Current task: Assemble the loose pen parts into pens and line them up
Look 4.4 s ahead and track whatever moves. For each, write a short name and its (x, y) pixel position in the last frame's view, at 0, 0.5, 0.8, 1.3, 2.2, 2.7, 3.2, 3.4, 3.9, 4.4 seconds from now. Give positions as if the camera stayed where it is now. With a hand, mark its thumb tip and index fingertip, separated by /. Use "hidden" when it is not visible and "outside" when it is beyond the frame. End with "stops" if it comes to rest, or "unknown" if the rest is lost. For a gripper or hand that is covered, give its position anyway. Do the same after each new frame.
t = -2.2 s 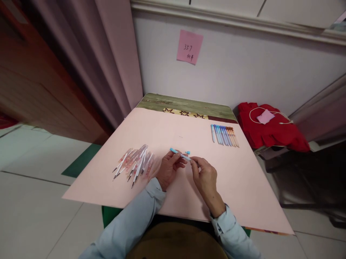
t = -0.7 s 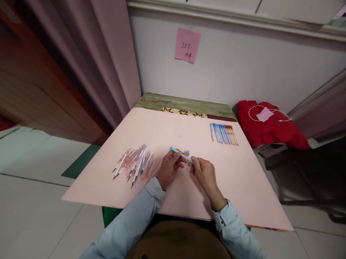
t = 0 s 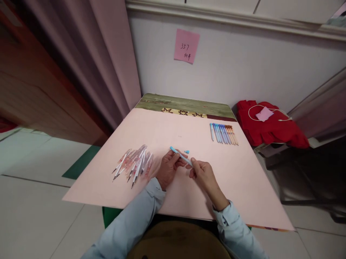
blue-tipped pen upper section: (175, 150) (172, 150) (170, 149) (170, 132) (182, 133) (173, 131) (170, 130) (171, 131) (178, 133) (182, 133)
pale blue pen barrel: (187, 160) (188, 162) (194, 159) (194, 138) (192, 132) stops
left hand: (180, 153)/(181, 154) (179, 152)/(179, 153) (175, 150)/(175, 151) (173, 130)/(173, 132) (186, 135)/(186, 136) (175, 131)/(175, 131) (172, 130)/(172, 130) (172, 131)/(173, 131) (181, 133)/(180, 133) (186, 135)/(186, 135)
right hand: (192, 157)/(188, 170) (191, 166)/(193, 170) (199, 163)/(199, 164) (197, 139)/(198, 139) (187, 136)/(187, 138) (191, 142)/(188, 143) (191, 142)/(190, 144) (190, 142)/(189, 142) (191, 136)/(191, 138) (190, 138)/(190, 142)

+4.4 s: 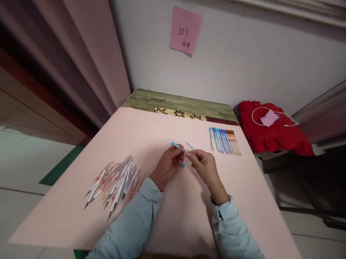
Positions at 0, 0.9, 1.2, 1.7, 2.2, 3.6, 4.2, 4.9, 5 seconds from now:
blue-tipped pen upper section: (177, 146) (171, 145) (170, 145) (175, 146) (181, 149) (165, 142) (179, 150) stops
tiny metal pen spring: (186, 153) hidden hidden (187, 146) hidden hidden (188, 153) stops
left hand: (183, 149)/(182, 148) (172, 146)/(172, 141) (170, 146)/(172, 139) (175, 146)/(177, 142) (184, 151)/(182, 149) (164, 141)/(163, 142) (181, 148)/(181, 149) (187, 152)/(186, 153) (183, 149)/(183, 151)
right hand: (187, 154)/(187, 158) (191, 152)/(190, 152) (183, 157)/(182, 159) (190, 148)/(190, 146) (192, 149)/(189, 149) (181, 145)/(179, 148) (193, 154)/(194, 153) (189, 156)/(193, 155) (193, 154)/(196, 153)

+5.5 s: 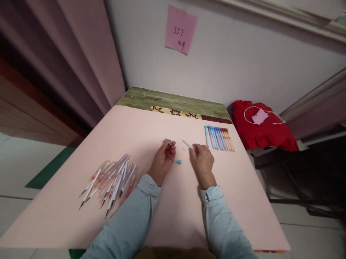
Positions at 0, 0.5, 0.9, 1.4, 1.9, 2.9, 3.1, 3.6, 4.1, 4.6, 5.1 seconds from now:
pale blue pen barrel: (190, 146) (186, 150) (186, 150) (185, 151) (183, 152) (180, 150) (178, 151) (184, 151) (181, 150) (180, 151) (176, 154)
left hand: (168, 140)/(169, 142) (165, 140)/(167, 141) (166, 140)/(169, 140) (171, 141)/(173, 142) (173, 141)/(174, 143) (174, 141)/(176, 144) (173, 141)/(176, 145) (178, 143)/(177, 143) (178, 143)/(179, 145) (177, 144)/(180, 146) (172, 141)/(173, 145)
right hand: (192, 149)/(193, 146) (190, 153)/(188, 150) (191, 154)/(189, 151) (187, 153)/(187, 151) (185, 153)/(186, 153) (187, 153)/(184, 161) (183, 154)/(181, 160) (183, 153)/(183, 154) (182, 152)/(178, 156) (179, 156)/(176, 156) (191, 148)/(187, 154)

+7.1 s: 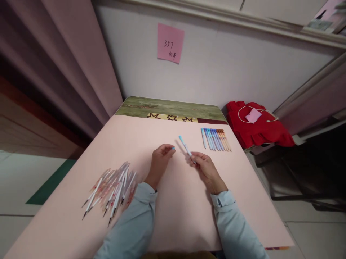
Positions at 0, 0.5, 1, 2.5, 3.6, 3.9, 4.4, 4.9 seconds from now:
blue-tipped pen upper section: (182, 141) (170, 150) (170, 150) (169, 149) (199, 132) (199, 133) (200, 136) (200, 136)
pale blue pen barrel: (189, 153) (179, 162) (180, 162) (176, 160) (200, 139) (200, 139) (202, 146) (202, 146)
small blue pen end cap: (174, 149) (164, 144) (165, 146) (166, 144) (198, 127) (198, 129) stops
left hand: (175, 151)/(174, 149) (163, 144)/(164, 145) (164, 145)/(164, 145) (163, 143)/(166, 146) (160, 142)/(168, 146) (161, 142)/(168, 147) (160, 143)/(168, 147) (179, 154)/(184, 159)
right hand: (192, 157)/(190, 154) (183, 166)/(180, 165) (184, 166)/(181, 166) (180, 164)/(180, 165) (202, 141)/(202, 143) (203, 142)/(203, 143) (192, 144)/(191, 145) (188, 153)/(187, 154)

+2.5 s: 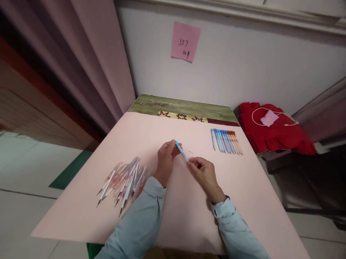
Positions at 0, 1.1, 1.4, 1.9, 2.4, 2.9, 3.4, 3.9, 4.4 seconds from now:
blue-tipped pen upper section: (178, 147) (208, 132) (209, 133) (210, 136) stops
pale blue pen barrel: (185, 158) (210, 139) (210, 139) (211, 146) stops
small blue pen end cap: (176, 142) (208, 127) (208, 129) (209, 131) stops
tiny metal pen spring: (191, 153) (191, 153) (191, 153) (191, 153) (193, 155) hidden hidden hidden (146, 130)
left hand: (174, 140)/(176, 144) (171, 139)/(178, 144) (171, 139)/(178, 144) (170, 140)/(178, 145) (190, 152)/(193, 158) (187, 226)/(196, 219) (105, 201)/(101, 190) (76, 198)/(69, 192) (98, 190)/(99, 188)
right hand: (189, 163)/(189, 164) (212, 141)/(212, 143) (212, 142)/(212, 143) (202, 144)/(200, 145) (197, 152)/(195, 153) (199, 152)/(199, 154) (165, 138)/(164, 138) (147, 129)/(145, 131) (156, 145)/(155, 146)

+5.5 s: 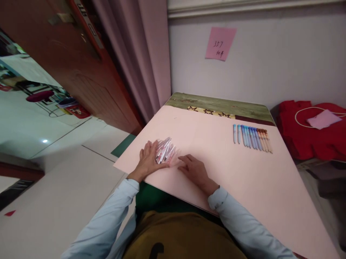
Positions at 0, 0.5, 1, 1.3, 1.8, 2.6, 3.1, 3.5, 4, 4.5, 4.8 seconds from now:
pile of pen refills: (165, 151) (168, 148) (167, 148) (166, 149) (165, 153) (172, 151) (175, 145) (176, 140) (179, 135) stops
left hand: (168, 165)/(157, 141) (174, 158)/(164, 139) (159, 144)/(153, 136) (150, 150)/(142, 142) (156, 154)/(150, 147) (176, 168)/(171, 142) (180, 158)/(175, 137) (183, 152)/(178, 134) (187, 143)/(183, 128) (196, 146)/(191, 131) (195, 151)/(192, 134)
right hand: (181, 167)/(178, 158) (178, 159)/(174, 158) (181, 159)/(179, 149) (180, 161)/(182, 147) (179, 164)/(180, 154) (179, 161)/(181, 156) (185, 158)/(183, 149) (187, 156)/(190, 144) (187, 155)/(190, 144) (197, 149)/(200, 142) (207, 147)/(206, 144)

